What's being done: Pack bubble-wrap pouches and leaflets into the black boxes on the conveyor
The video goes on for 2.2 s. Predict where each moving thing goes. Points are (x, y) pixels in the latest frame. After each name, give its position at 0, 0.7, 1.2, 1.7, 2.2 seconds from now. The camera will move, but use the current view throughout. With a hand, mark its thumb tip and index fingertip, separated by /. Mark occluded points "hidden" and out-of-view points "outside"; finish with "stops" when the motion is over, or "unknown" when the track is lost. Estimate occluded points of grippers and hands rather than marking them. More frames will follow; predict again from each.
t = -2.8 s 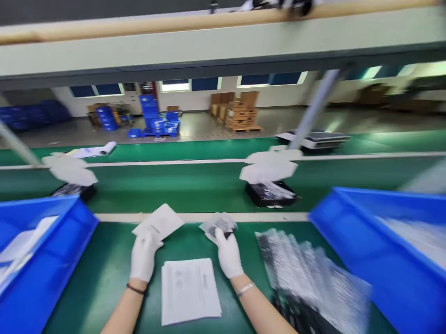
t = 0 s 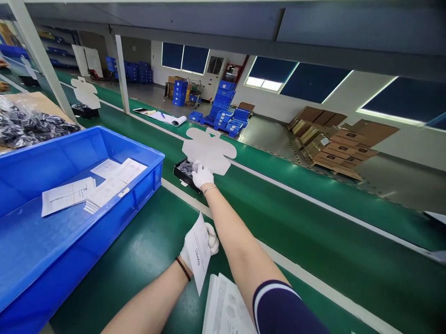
bubble-wrap pouch with black part: (194, 169) (230, 188) stops
white printed leaflet: (198, 250) (217, 206) (224, 169) (238, 178) (238, 178)
white printed leaflet: (230, 309) (230, 309) (230, 309) (239, 315) (237, 289)
left hand: (204, 227)/(212, 235) (205, 221)/(202, 214) (208, 223)/(204, 215) (219, 238)/(221, 230) (237, 272)/(236, 265)
right hand: (191, 172)/(199, 168) (242, 201)/(235, 200) (238, 175)/(241, 171) (256, 314)/(252, 298) (303, 315)/(298, 324)

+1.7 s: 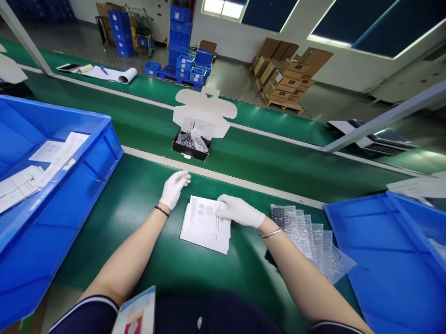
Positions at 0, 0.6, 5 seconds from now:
white printed leaflet: (209, 221) (210, 209) (195, 177)
left hand: (186, 179)/(187, 173) (200, 196)/(200, 192) (189, 179)/(183, 176)
right hand: (217, 215)/(215, 208) (242, 203)/(240, 209) (227, 192)/(226, 181)

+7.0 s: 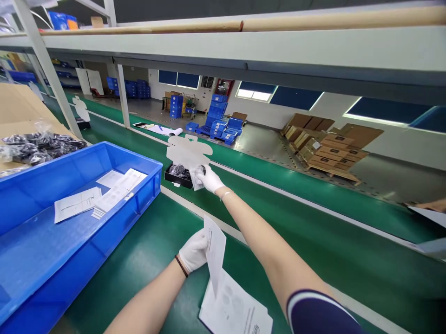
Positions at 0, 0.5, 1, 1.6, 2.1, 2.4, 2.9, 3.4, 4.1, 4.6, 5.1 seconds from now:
bubble-wrap pouch with black part: (197, 176) (194, 176) (200, 179) (212, 184) (256, 207) stops
white printed leaflet: (215, 250) (223, 263) (225, 255) (225, 236) (226, 184) (226, 178) (246, 186) stops
white printed leaflet: (237, 310) (237, 310) (237, 310) (237, 310) (237, 310) (237, 310) (236, 309) (240, 297) (238, 276) outside outside
left hand: (207, 241)/(212, 239) (209, 240)/(213, 242) (213, 236)/(220, 232) (214, 231)/(215, 227) (208, 226)/(204, 217) (209, 227)/(207, 221) (216, 239)/(220, 233) (234, 279)/(237, 275) (230, 268)/(229, 261) outside outside
right hand: (199, 175)/(203, 165) (190, 176)/(196, 174) (196, 182)/(204, 179) (209, 188)/(213, 181) (242, 186)/(238, 185) (242, 182)/(241, 181) (240, 299)/(240, 289) (256, 283)/(252, 287) outside outside outside

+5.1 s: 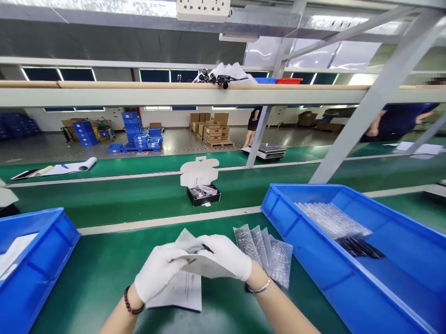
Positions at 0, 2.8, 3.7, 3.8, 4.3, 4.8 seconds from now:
bubble-wrap pouch with black part: (197, 247) hidden hidden hidden (185, 215) (103, 219)
white printed leaflet: (206, 264) (156, 223) (156, 224) (153, 223) (132, 234) (126, 270)
left hand: (189, 261)/(199, 262) (151, 238)/(156, 234) (151, 237)/(154, 232) (149, 233)/(150, 231) (131, 231)/(139, 231) (138, 250)/(152, 252)

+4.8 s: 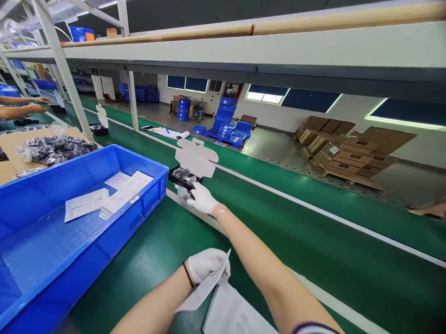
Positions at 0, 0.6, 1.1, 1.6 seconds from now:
bubble-wrap pouch with black part: (185, 193) (209, 172) (207, 184) (222, 196)
white printed leaflet: (206, 285) (212, 291) (213, 297) (226, 231)
left hand: (219, 265)/(225, 273) (223, 267)/(230, 277) (224, 266)/(230, 276) (213, 228)/(213, 228)
right hand: (190, 200)/(191, 195) (203, 175)/(202, 170) (205, 185)/(211, 182) (236, 212)/(229, 208)

